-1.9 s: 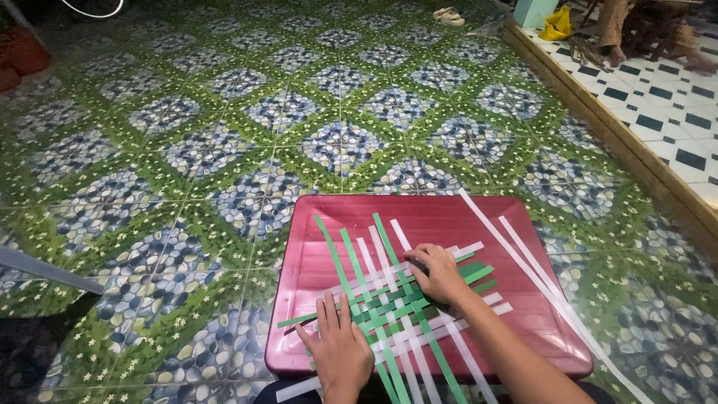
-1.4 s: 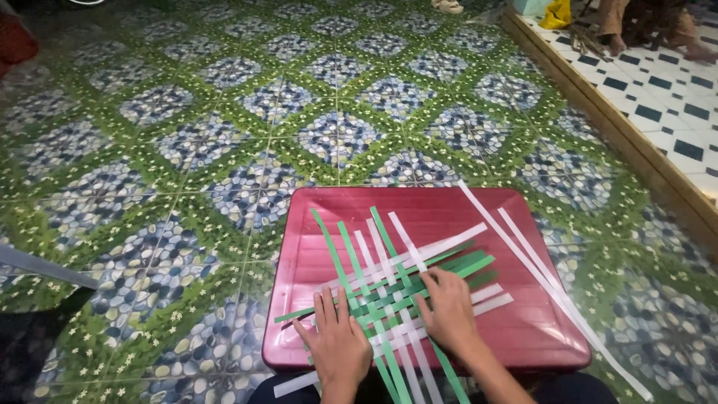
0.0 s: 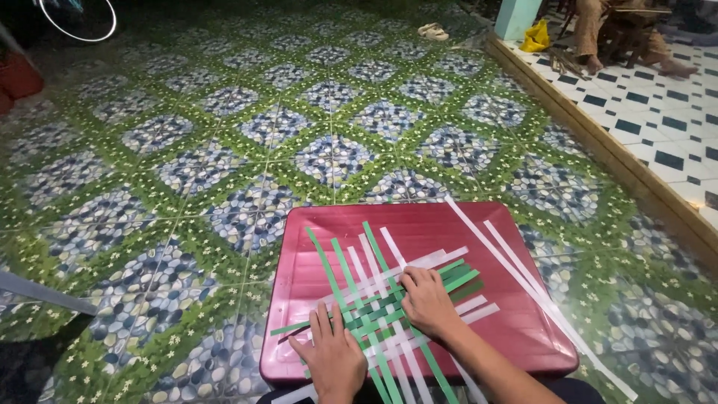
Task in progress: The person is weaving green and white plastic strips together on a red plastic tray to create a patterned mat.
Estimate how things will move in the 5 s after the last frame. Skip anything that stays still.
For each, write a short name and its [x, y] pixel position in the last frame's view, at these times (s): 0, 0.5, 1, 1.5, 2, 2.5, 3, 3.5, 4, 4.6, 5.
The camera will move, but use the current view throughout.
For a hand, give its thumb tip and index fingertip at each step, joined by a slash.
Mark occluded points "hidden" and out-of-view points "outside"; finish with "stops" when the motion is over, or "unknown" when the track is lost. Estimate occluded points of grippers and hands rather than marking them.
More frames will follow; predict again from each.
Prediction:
white plastic strip: [540, 293] [540, 293] [540, 293] [540, 293] [540, 293] [540, 293] [540, 293] [539, 292] [533, 291] [556, 337] [562, 372]
left hand: [347, 334]/[335, 304] [348, 333]/[335, 307] [348, 332]/[335, 307] [348, 332]/[334, 308] [348, 333]/[334, 306] [347, 331]/[332, 305] [344, 330]/[330, 303] [363, 314]/[346, 284] [429, 357]/[420, 334] [456, 345]/[460, 332] [471, 330]/[455, 319]
right hand: [408, 296]/[401, 282] [406, 296]/[399, 279] [387, 292]/[379, 272] [386, 291]/[382, 273] [383, 295]/[379, 275] [382, 295]/[376, 277] [487, 261]/[489, 244] [522, 288]/[531, 278] [535, 293]/[528, 286] [559, 345]/[556, 339] [568, 385]/[562, 390]

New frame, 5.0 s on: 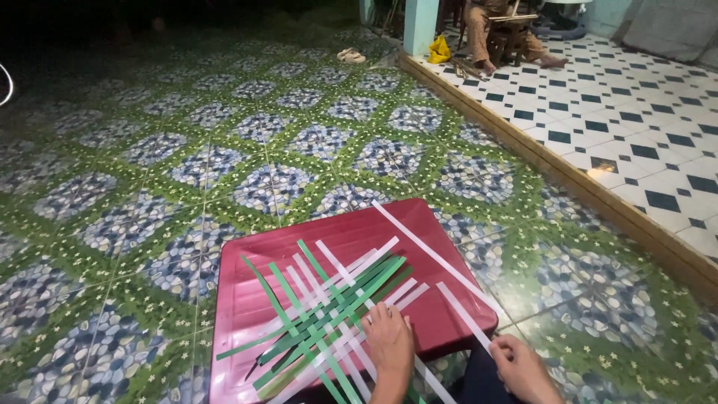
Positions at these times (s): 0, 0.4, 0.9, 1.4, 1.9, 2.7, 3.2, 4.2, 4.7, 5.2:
white plastic strip: [480, 334] [481, 344] [470, 327] [471, 341] [468, 337] [480, 338] [449, 344] [441, 344] [425, 334] [426, 334]
left hand: [407, 319]/[392, 313] [403, 314]/[398, 314] [395, 322]/[399, 316] [396, 317]/[398, 318] [389, 317]/[397, 309] [396, 318]/[397, 308] [394, 321]/[399, 309] [400, 311]/[378, 298] [395, 311]/[377, 297] [373, 328]/[384, 292]
right hand: [493, 345]/[490, 351] [490, 350]/[489, 357] [473, 329]/[469, 324] [487, 356]/[473, 342] [479, 349]/[466, 339] [492, 350]/[480, 340] [464, 347]/[449, 345] [456, 343]/[442, 338] [437, 337]/[426, 328] [440, 338]/[428, 327]

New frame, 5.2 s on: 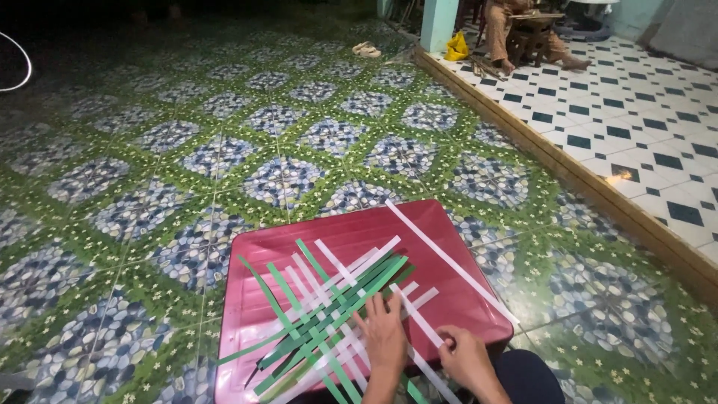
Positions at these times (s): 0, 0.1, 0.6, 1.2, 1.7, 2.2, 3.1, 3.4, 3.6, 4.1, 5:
left hand: [380, 328]/[393, 292] [382, 326]/[402, 298] [392, 325]/[398, 297] [396, 325]/[397, 298] [396, 326]/[398, 301] [399, 325]/[398, 301] [401, 319]/[380, 291] [392, 315]/[366, 292] [393, 315]/[372, 295] [395, 317]/[373, 297] [396, 314]/[375, 289]
right hand: [448, 342]/[437, 331] [446, 341]/[435, 330] [406, 275]/[414, 261] [400, 261]/[405, 247] [402, 256]/[407, 246] [400, 253]/[404, 245] [382, 285]/[394, 281] [385, 287]/[385, 297] [379, 290]/[394, 293] [388, 287]/[385, 295] [472, 358]/[467, 348]

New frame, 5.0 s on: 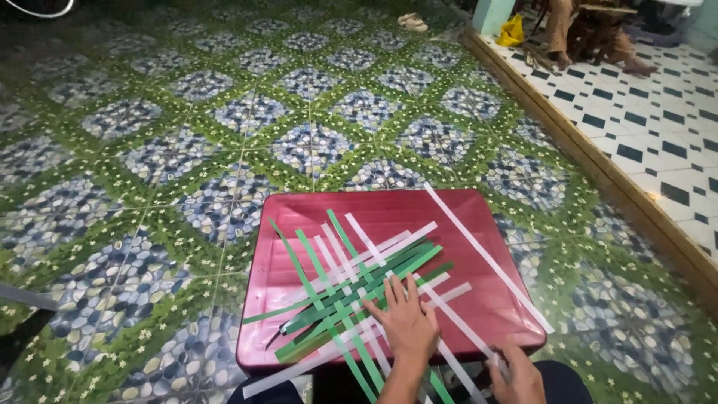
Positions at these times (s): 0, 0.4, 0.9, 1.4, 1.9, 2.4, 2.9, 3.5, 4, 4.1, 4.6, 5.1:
white plastic strip: [469, 333] [462, 333] [460, 330] hidden hidden hidden hidden [458, 317] [455, 314] [453, 313] [458, 321] [468, 320]
left hand: [425, 303]/[405, 274] [423, 301]/[400, 274] [423, 301]/[400, 275] [422, 305]/[399, 275] [421, 306]/[397, 276] [429, 308]/[398, 276] [426, 308]/[395, 277] [422, 304]/[394, 276] [423, 303]/[389, 276] [424, 303]/[389, 276] [426, 303]/[391, 276] [426, 301]/[407, 273]
right hand: [495, 359]/[490, 349] [480, 366]/[481, 354] [466, 358]/[477, 329] [409, 279]/[418, 284] [413, 277]/[419, 282] [415, 278]/[420, 287] [407, 278]/[415, 288] [427, 272]/[427, 280] [405, 275]/[420, 278] [408, 273]/[420, 282] [412, 272]/[418, 274] [433, 261]/[439, 267]

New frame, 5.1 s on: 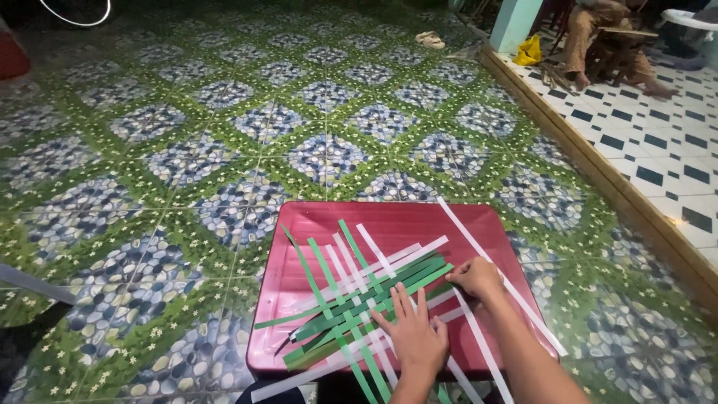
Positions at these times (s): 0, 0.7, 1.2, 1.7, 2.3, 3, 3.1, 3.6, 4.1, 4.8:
white plastic strip: [480, 339] [484, 339] [483, 333] [476, 329] [470, 329] [460, 323] stops
right hand: [445, 277]/[452, 284] [454, 272]/[466, 278] [446, 263]/[446, 266] [454, 260]/[446, 266] [443, 252]/[437, 256] [442, 257]/[438, 257] [442, 256]/[438, 257] [432, 262]/[442, 251] stops

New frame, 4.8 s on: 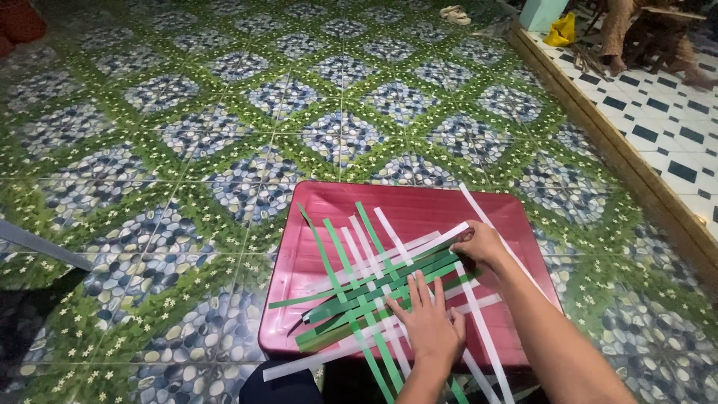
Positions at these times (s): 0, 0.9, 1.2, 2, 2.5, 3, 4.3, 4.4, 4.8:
white plastic strip: [479, 318] [479, 318] [479, 318] [479, 318] [468, 313] [464, 307] [459, 301] stops
left hand: [455, 309]/[437, 277] [452, 293]/[423, 262] [438, 253]/[429, 223] [433, 264]/[419, 242] [428, 267]/[417, 249] stops
right hand: [451, 250]/[457, 237] [448, 250]/[447, 228] [448, 249]/[458, 215] [442, 248]/[469, 214] [424, 253]/[430, 240] [433, 241]/[429, 223] [427, 241]/[428, 234] [426, 238]/[425, 234] [423, 243]/[421, 234]

